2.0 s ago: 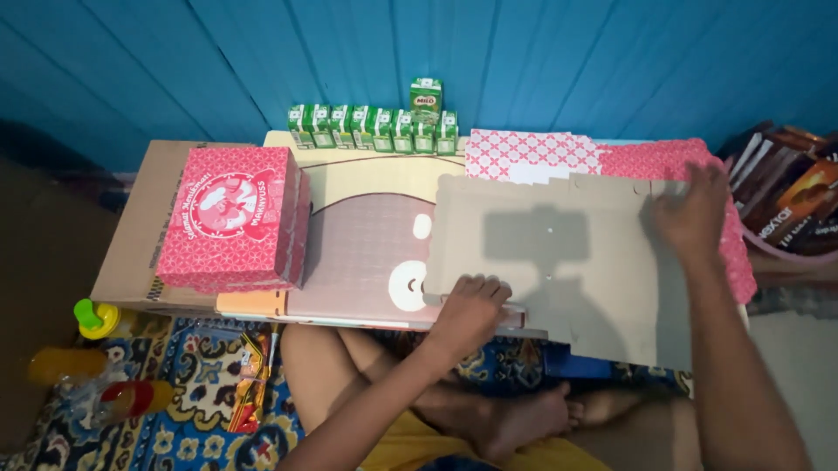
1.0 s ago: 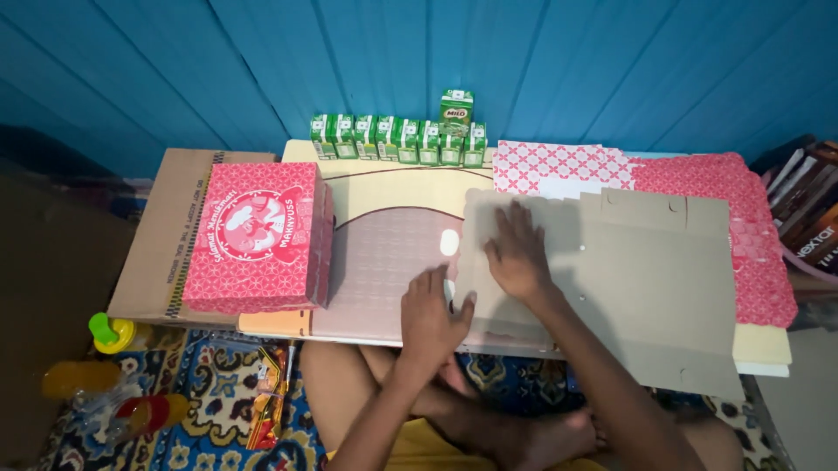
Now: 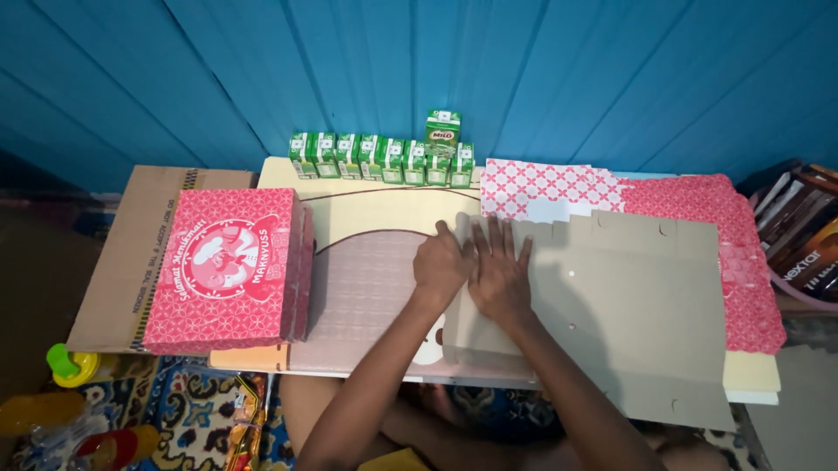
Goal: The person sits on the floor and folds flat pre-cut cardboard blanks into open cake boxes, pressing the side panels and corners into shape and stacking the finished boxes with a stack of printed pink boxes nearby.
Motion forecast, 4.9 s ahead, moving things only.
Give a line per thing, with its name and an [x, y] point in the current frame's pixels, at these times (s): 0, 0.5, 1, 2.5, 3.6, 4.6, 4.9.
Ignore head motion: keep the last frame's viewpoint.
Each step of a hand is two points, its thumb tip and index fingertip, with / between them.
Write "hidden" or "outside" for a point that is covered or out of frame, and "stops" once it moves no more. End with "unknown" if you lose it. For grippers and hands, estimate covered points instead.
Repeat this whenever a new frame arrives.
left hand: [470, 246]/[444, 235] [461, 245]/[453, 245] [461, 243]/[451, 245] [458, 272]/[448, 272] [456, 289]/[446, 285] [456, 312]/[445, 312] [452, 316]/[443, 316]
right hand: [475, 263]/[474, 225] [474, 265]/[472, 228] [473, 263]/[474, 228] [473, 275]/[473, 243] [467, 284]/[470, 252] stops

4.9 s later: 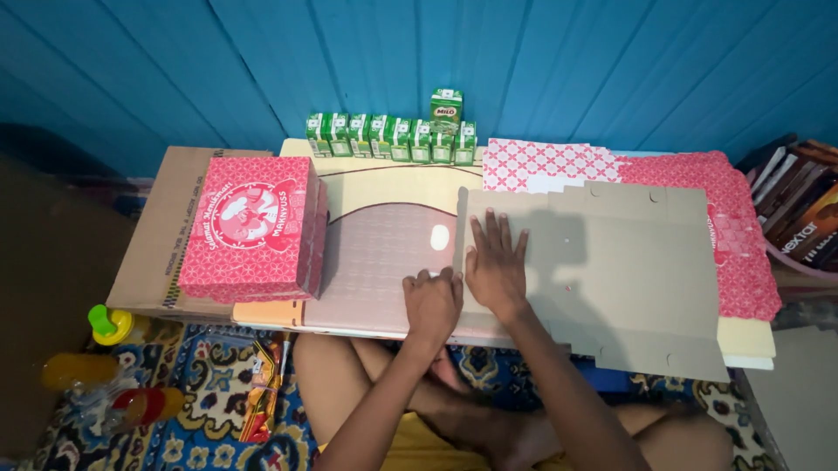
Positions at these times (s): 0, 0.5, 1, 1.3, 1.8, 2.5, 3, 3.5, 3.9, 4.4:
flat grey cardboard box blank: [581, 270] [582, 272] [582, 273] [582, 272] [586, 270] [606, 275] [612, 276] [625, 252] [639, 253] [630, 253]
left hand: [458, 276]/[450, 278] [457, 287]/[449, 290] [459, 292]/[450, 300] [460, 294]/[452, 303] [446, 295]/[451, 254] [461, 282]/[486, 266] [472, 304]/[490, 294] [523, 333]/[544, 319] [509, 317]/[531, 304] [510, 314]/[520, 307]
right hand: [472, 251]/[474, 219] [471, 251]/[474, 220] [471, 252]/[474, 221] [472, 251]/[473, 220] [474, 257]/[476, 227] [744, 350]/[775, 348] [788, 309]/[791, 304] [763, 226]/[777, 198] [559, 382]/[578, 358] [580, 377]/[576, 358]

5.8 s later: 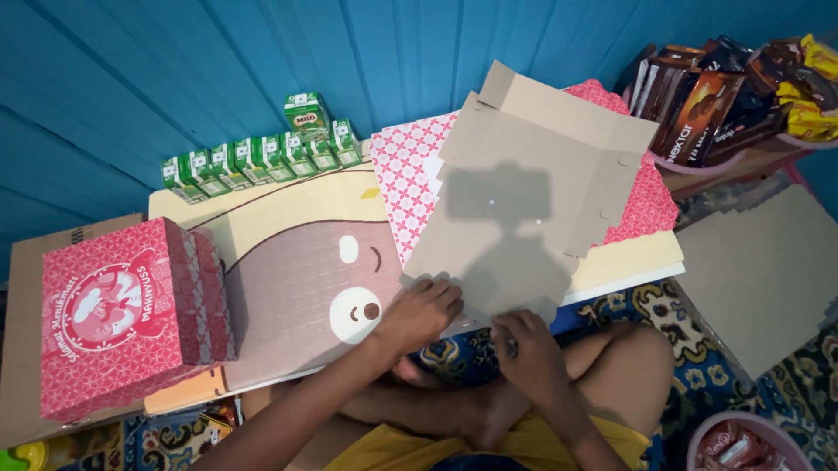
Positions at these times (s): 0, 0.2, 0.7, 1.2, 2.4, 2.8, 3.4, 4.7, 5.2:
right hand: [496, 334]/[495, 319] [498, 332]/[494, 317] [491, 324]/[488, 314] [481, 322]/[480, 310] [455, 306]/[456, 296] [455, 314]/[450, 297] [450, 310]/[448, 297] [457, 304]/[455, 302] [466, 312]/[466, 308]

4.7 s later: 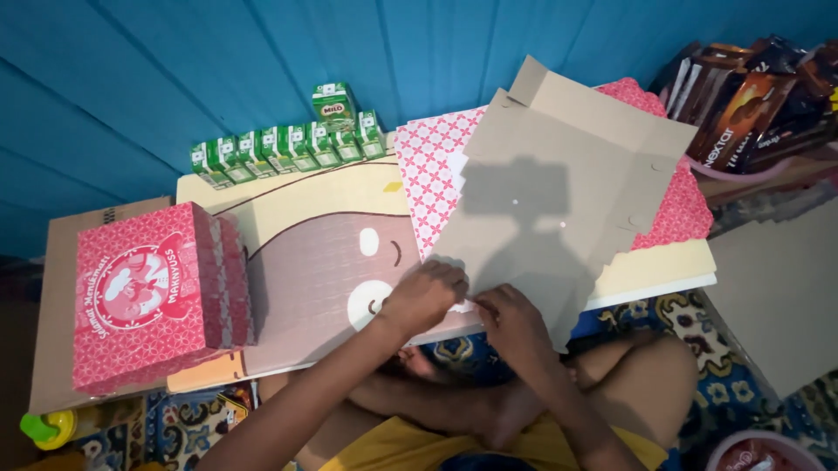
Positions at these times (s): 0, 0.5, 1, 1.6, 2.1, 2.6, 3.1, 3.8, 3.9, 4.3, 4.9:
left hand: [453, 290]/[458, 295] [457, 292]/[461, 298] [465, 305]/[470, 302] [462, 309]/[469, 301] [461, 304]/[466, 298] [462, 300]/[465, 298] [451, 301]/[455, 293] [427, 297]/[415, 276] [417, 297]/[404, 276] [425, 295]/[412, 284] [428, 297]/[422, 291]
right hand: [480, 304]/[477, 302] [488, 313]/[488, 308] [513, 331]/[507, 319] [527, 343]/[520, 328] [532, 346]/[522, 329] [516, 335]/[515, 327] [490, 324]/[494, 313] [459, 320]/[461, 294] [453, 319]/[453, 294] [458, 325]/[451, 299] [442, 321]/[443, 291]

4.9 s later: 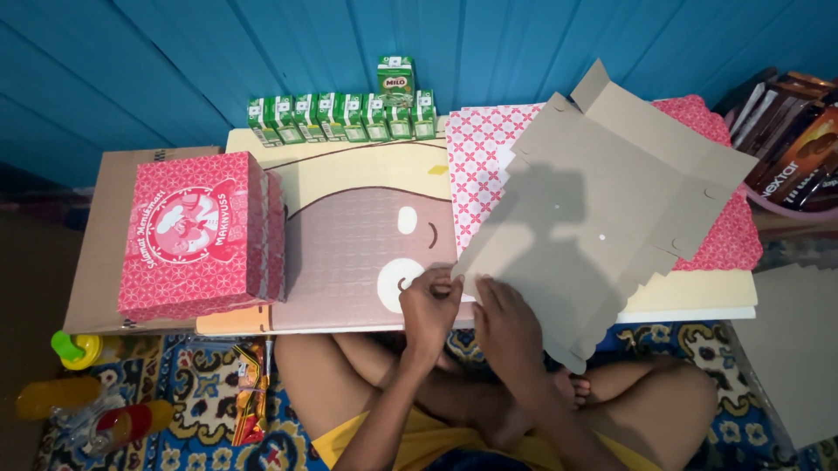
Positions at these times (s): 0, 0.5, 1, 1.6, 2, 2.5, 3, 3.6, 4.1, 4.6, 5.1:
right hand: [472, 308]/[478, 278] [462, 309]/[465, 260] [463, 309]/[466, 263] [472, 310]/[473, 267] [477, 302]/[473, 278] stops

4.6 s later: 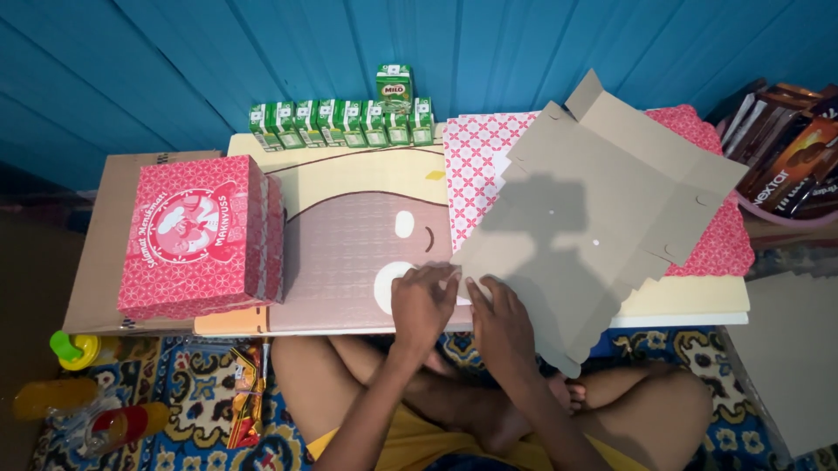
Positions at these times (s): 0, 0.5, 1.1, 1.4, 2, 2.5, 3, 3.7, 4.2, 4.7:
left hand: [460, 280]/[458, 276] [466, 286]/[465, 281] [458, 284]/[460, 282] [454, 282]/[456, 275] [461, 286]/[464, 284] [471, 303]/[478, 278] [467, 293]/[475, 282] [475, 287]/[471, 281] [486, 296]/[477, 279] [491, 292]/[481, 280]
right hand: [473, 309]/[466, 280] [473, 307]/[468, 283] [475, 308]/[467, 281] [474, 307]/[467, 281] [473, 307]/[466, 281] [496, 333]/[505, 299] [548, 358]/[547, 338] [549, 352]/[546, 339] [541, 344]/[544, 335] [539, 334]/[546, 333]

